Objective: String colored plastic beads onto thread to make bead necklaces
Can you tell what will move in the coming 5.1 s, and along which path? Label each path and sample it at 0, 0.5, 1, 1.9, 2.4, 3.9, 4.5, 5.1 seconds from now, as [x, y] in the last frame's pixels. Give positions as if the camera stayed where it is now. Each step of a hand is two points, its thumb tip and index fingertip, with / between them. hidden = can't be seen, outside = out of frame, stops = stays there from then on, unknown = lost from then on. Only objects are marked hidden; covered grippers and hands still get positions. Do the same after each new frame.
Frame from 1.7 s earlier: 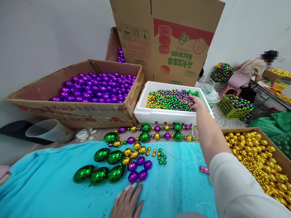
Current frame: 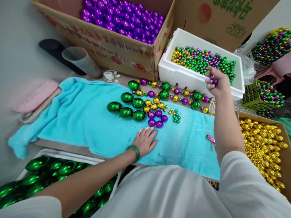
handful of small purple beads: [212, 79] [189, 103] [171, 122] stops
needle with white thread: [192, 123] [192, 123] [192, 123] [192, 123] [190, 119] [196, 137] [192, 136] [195, 130]
small green bead: hidden hidden hidden hidden hidden [181, 115] [176, 116] [198, 137]
right hand: [211, 72]/[206, 73] [170, 118]/[167, 114] [180, 125]/[179, 120] [172, 126]/[169, 121] [191, 121]/[189, 118] [200, 143]/[197, 142] [197, 144]/[195, 144] [199, 141]/[198, 140]

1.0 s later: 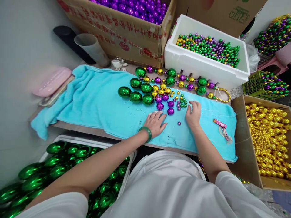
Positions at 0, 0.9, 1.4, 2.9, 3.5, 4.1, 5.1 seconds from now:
needle with white thread: [205, 111] [205, 111] [196, 103] [203, 115] [199, 115] [202, 111] [190, 121]
small green bead: hidden hidden hidden [188, 96] [184, 95] [205, 118] [194, 125]
medium purple bead: [170, 111] [170, 111] [170, 111] [170, 111] [170, 111] [170, 111] [169, 102]
right hand: [187, 107]/[186, 102] [179, 109]/[176, 104] [196, 105]/[195, 103] [207, 121]/[205, 121] [205, 123]/[202, 123] [206, 121]/[205, 121] [198, 128]/[196, 130]

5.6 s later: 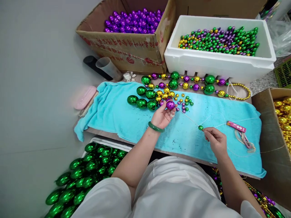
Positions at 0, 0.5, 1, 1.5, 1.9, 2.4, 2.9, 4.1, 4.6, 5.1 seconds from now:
needle with white thread: [195, 123] [195, 123] [194, 122] [195, 123] [196, 122] [196, 123] [201, 123] [206, 123] stops
small green bead: [201, 128] [201, 127] [200, 127] [201, 128] [202, 127] [202, 127] [203, 125] [208, 125] stops
medium purple bead: [170, 105] [171, 105] [180, 111] [183, 112] [185, 110] [186, 110] [197, 120] [202, 118] stops
small gold bead: hidden hidden hidden hidden hidden hidden hidden [185, 100] [187, 105] [196, 113]
left hand: [166, 102]/[174, 101] [166, 102]/[173, 100] [179, 109]/[181, 106] [182, 112]/[184, 106] [186, 113]/[187, 105] [186, 113]/[188, 105] [191, 119]/[193, 109] [184, 100]/[186, 96] [188, 107]/[187, 93] [170, 114]/[172, 112]
right hand: [205, 132]/[203, 133] [205, 131]/[203, 132] [204, 130]/[202, 132] [205, 131]/[203, 131] [205, 130]/[203, 131] [205, 130]/[204, 131] [206, 128]/[204, 128] [211, 128]/[209, 129] [208, 127]/[207, 128] [207, 127]/[207, 128]

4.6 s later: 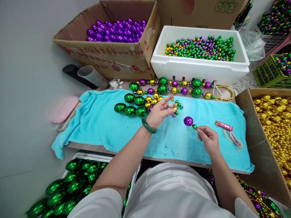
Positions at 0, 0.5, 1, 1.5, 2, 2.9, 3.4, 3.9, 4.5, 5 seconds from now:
needle with white thread: [192, 125] [194, 124] [192, 127] [185, 133] [187, 135] hidden hidden [206, 127] [204, 133] hidden
small green bead: [195, 127] [196, 127] [195, 129] [187, 134] [190, 137] hidden hidden [207, 128] [206, 135] [200, 122]
medium purple bead: [188, 121] [191, 121] [189, 124] [180, 129] [183, 132] hidden hidden [204, 124] [202, 129] [197, 116]
small gold bead: [175, 109] [186, 116] [184, 119] [173, 125] [176, 127] hidden hidden hidden [198, 124] hidden
large green bead: [141, 111] [141, 111] [142, 112] [147, 112] [151, 115] outside hidden hidden hidden hidden
left hand: [177, 111]/[175, 97] [160, 119]/[162, 117] [148, 117]/[144, 107] [141, 108]/[149, 110] [145, 112]/[150, 113] outside unknown
right hand: [198, 129]/[197, 130] [197, 129]/[198, 130] [196, 131]/[197, 132] [191, 136]/[191, 139] [194, 140]/[193, 141] unknown

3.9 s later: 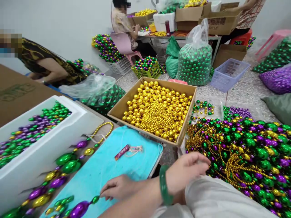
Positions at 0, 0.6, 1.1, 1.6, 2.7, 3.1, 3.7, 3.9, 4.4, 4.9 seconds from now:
needle with white thread: [90, 203] [98, 206] hidden hidden outside outside outside outside outside outside
small green bead: [95, 200] [101, 205] [71, 217] hidden outside outside outside outside outside hidden
medium purple bead: [79, 210] [92, 208] outside hidden outside outside outside outside outside outside
small gold bead: hidden [84, 210] hidden hidden outside outside outside outside outside outside
left hand: [210, 167]/[209, 166] outside unknown
right hand: [98, 195]/[99, 196] [99, 207]/[106, 200] outside/[79, 212] unknown

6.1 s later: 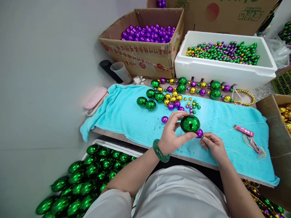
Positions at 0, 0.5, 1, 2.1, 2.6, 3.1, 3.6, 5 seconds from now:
needle with white thread: [202, 136] [202, 137] [202, 135] [200, 134] [203, 135] [202, 133] [175, 120] hidden
small gold bead: hidden [196, 132] [195, 129] [190, 126] [194, 128] [191, 127] hidden [195, 124]
large green bead: [190, 124] [189, 124] [186, 120] [177, 117] [183, 121] [181, 122] [183, 125] [188, 122]
left hand: [197, 137]/[190, 116] [194, 135]/[188, 115] [190, 130]/[184, 112] [176, 117]/[174, 112] [187, 128]/[180, 113] [175, 118]/[174, 118] [170, 115]/[169, 114] [189, 126]/[187, 116]
right hand: [202, 137]/[202, 138] [202, 137]/[202, 138] [203, 137]/[203, 137] [206, 139]/[205, 141] [206, 138]/[206, 137] [206, 136]/[205, 133] [182, 123]/[178, 119] unknown

